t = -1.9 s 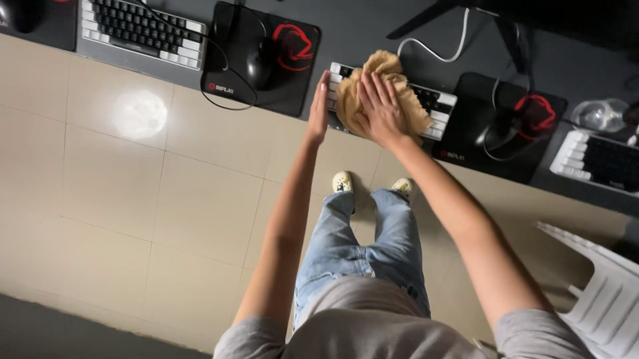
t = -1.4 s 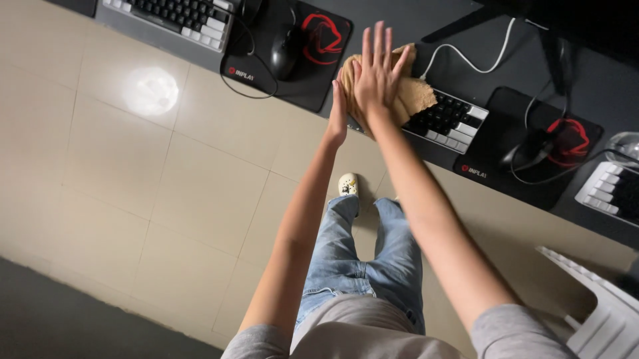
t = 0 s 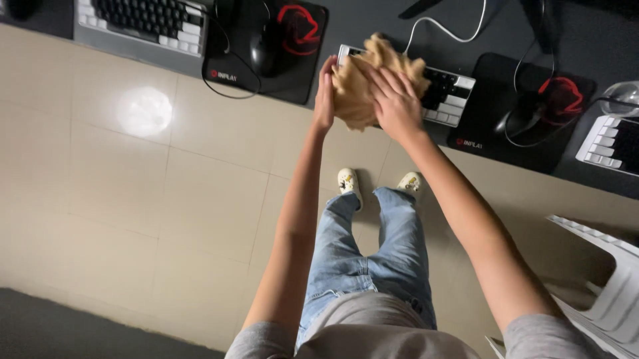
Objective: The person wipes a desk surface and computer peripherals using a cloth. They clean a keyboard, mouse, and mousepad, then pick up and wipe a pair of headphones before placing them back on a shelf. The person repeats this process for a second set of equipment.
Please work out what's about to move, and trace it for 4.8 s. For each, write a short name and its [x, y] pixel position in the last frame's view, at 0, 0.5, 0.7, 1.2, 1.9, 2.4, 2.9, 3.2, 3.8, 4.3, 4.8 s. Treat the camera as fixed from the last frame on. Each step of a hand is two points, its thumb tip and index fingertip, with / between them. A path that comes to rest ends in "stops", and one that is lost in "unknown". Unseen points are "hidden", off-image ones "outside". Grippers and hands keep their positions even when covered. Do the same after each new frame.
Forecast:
tan cleaning cloth: [375, 85] [387, 76] [389, 75] [426, 92] [445, 96] [455, 85] [445, 105] [477, 94] [435, 15] outside [454, 13]
white keyboard cable: [454, 37] [454, 37] [454, 37] [454, 37] [454, 37] [454, 37] [482, 3] [482, 13] [437, 19] [452, 6] [442, 7]
left hand: [326, 74]/[332, 57] [331, 74]/[337, 58] [332, 72]/[334, 56] [378, 80]/[371, 49] [384, 73]/[379, 41] [384, 69]/[375, 36] [461, 33]/[462, 11] [453, 36]/[452, 33] [446, 31]/[439, 28] [440, 30]/[444, 22] [424, 19]/[431, 4]
right hand: [374, 101]/[369, 80] [345, 56]/[353, 14] [354, 65]/[361, 31] [403, 93]/[433, 64] [428, 107]/[462, 80] [447, 78]/[466, 52] [469, 110]/[467, 103] [507, 97]/[490, 70] outside outside outside

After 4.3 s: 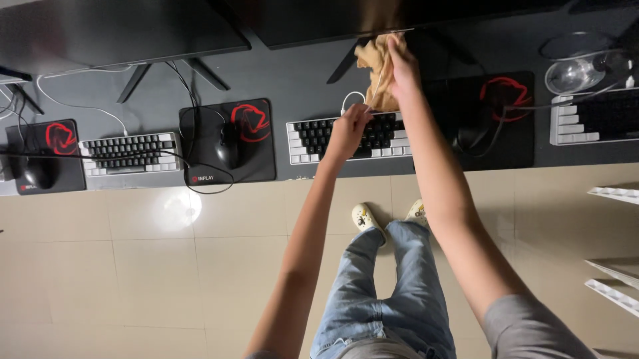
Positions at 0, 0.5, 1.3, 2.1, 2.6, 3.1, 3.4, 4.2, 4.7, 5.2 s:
tan cleaning cloth: [377, 70] [384, 88] [388, 117] [390, 112] [375, 108] [451, 188] [496, 190] [481, 200] [475, 148] [378, 72]
white keyboard cable: [363, 98] [352, 102] [386, 60] [372, 54] [345, 85] [323, 83] stops
black headphone cable: hidden hidden hidden hidden hidden [554, 73] [444, 89] [443, 87] [362, 110] [346, 90]
left hand: [365, 113]/[367, 107] [351, 108]/[353, 96] [385, 68]/[382, 72] [358, 62]/[358, 57] [335, 94]/[335, 88] [426, 130]/[430, 120] [440, 106]/[430, 90] [431, 84]/[422, 81] [354, 108]/[365, 111] [342, 99]/[352, 98]
right hand: [392, 41]/[387, 37] [393, 71]/[388, 73] [356, 113]/[355, 120] [344, 110]/[356, 112] [373, 100]/[370, 102] [493, 186]/[466, 157] [527, 197]/[503, 166] [513, 200]/[495, 182] [497, 144]/[482, 123] [380, 42]/[371, 48]

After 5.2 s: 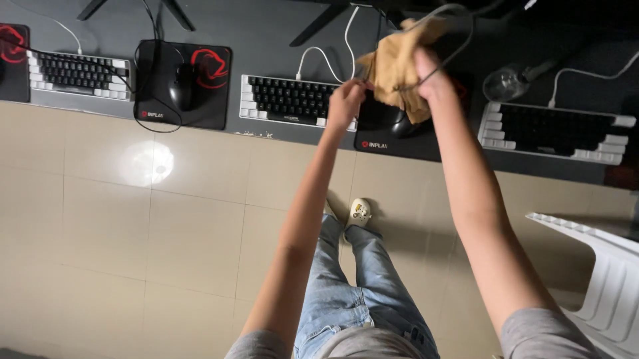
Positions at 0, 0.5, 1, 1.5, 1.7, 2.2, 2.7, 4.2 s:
tan cleaning cloth: [399, 66] [367, 46] [372, 48] [370, 96] [375, 125] [386, 186] [408, 209] [462, 178]
black headphone cable: [367, 78] [371, 61] [365, 74] [381, 170] [387, 179] [387, 151] [418, 178] [521, 165]
left hand: [360, 86]/[370, 87] [361, 80]/[368, 86] [350, 94]/[358, 94] [351, 86]/[354, 82] [364, 94]/[370, 90] [383, 142]/[387, 140] [403, 138]/[410, 133] [435, 197]/[443, 172]
right hand: [409, 35]/[396, 40] [374, 9]/[372, 7] [377, 19]/[370, 24] [371, 84]/[363, 83] [378, 111]/[369, 108] [392, 161]/[375, 159] [424, 189]/[403, 180] [469, 172]/[466, 165]

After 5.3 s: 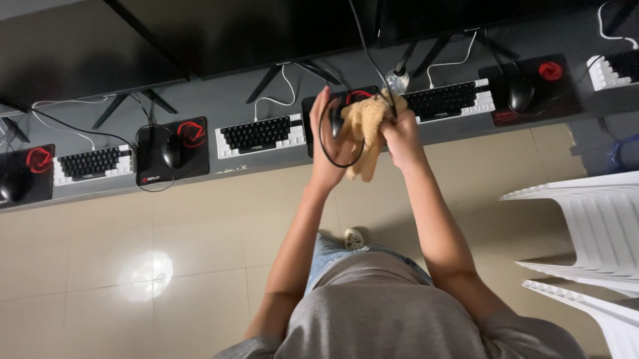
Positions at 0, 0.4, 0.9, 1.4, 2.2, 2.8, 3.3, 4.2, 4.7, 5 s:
tan cleaning cloth: [368, 130] [391, 122] [398, 102] [375, 117] [361, 55] [317, 3] outside [392, 142] [354, 168] [348, 146]
black headphone cable: [379, 78] [401, 76] [417, 68] [380, 69] outside [321, 46] [316, 29] [351, 61] [366, 74] [366, 74]
left hand: [350, 137]/[327, 94] [342, 140]/[341, 135] [361, 144]/[358, 146] [358, 127]/[326, 88] [340, 130]/[336, 126] [324, 70]/[328, 74] [313, 68]/[316, 71] [361, 142]/[368, 141] [341, 113]/[338, 109] [330, 100]/[313, 101]
right hand: [379, 121]/[374, 109] [393, 113]/[394, 92] [403, 87]/[396, 85] [380, 107]/[372, 107] [365, 40]/[359, 40] outside outside [402, 118]/[392, 118] [362, 155]/[355, 150] [354, 136]/[347, 133]

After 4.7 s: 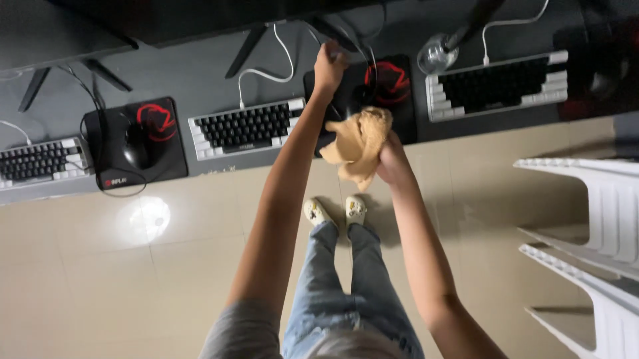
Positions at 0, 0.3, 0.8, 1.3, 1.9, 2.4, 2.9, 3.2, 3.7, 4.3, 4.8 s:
tan cleaning cloth: [359, 145] [353, 112] [360, 110] [362, 109] [367, 107] [373, 95] [345, 87] [341, 92] [336, 96] [322, 72] [323, 66]
left hand: [342, 51]/[338, 43] [327, 31]/[304, 31] [347, 43]/[316, 36] [356, 39]/[331, 31] [349, 46]/[347, 36] [320, 71]/[316, 62] [318, 85]/[316, 82] [308, 83]/[315, 83] [316, 89]/[323, 92] [319, 90]/[325, 95] [307, 77]/[305, 75]
right hand: [371, 129]/[362, 120] [361, 100]/[352, 94] [372, 96]/[363, 89] [376, 95]/[367, 86] [383, 94]/[372, 87] [388, 78]/[380, 70] [335, 66]/[331, 64] [334, 70]/[324, 73] [326, 76]/[322, 76] [323, 37]/[323, 38] [317, 36]/[321, 28]

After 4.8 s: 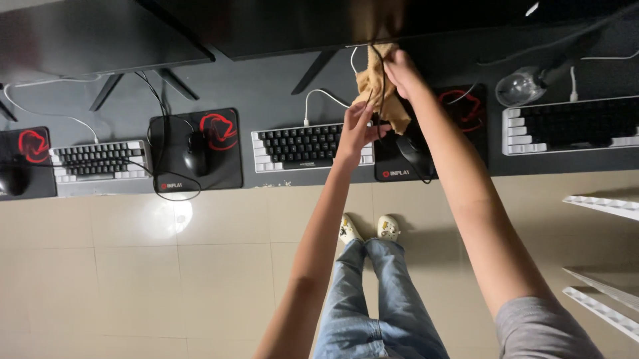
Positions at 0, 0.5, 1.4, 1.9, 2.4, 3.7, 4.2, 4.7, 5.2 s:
tan cleaning cloth: [379, 88] [381, 99] [394, 121] [391, 132] [395, 136] [397, 136] [394, 154] [404, 188] [405, 198]
black wired mouse: [414, 155] [414, 155] [414, 155] [393, 155] [373, 156] [373, 158] [373, 163] [387, 157] [383, 139]
left hand: [370, 109]/[366, 103] [358, 119]/[352, 109] [347, 115]/[343, 101] [370, 88]/[376, 87] [374, 114]/[382, 109] [360, 139]/[365, 129] [356, 149]/[370, 136] [376, 138]/[379, 136] [394, 142]/[370, 124]
right hand: [380, 57]/[384, 48] [378, 88]/[377, 83] [397, 119]/[386, 113] [394, 130]/[386, 127] [399, 130]/[390, 123] [385, 152]/[395, 131] [383, 170]/[399, 147] [401, 190]/[406, 182] [409, 210]/[410, 191]

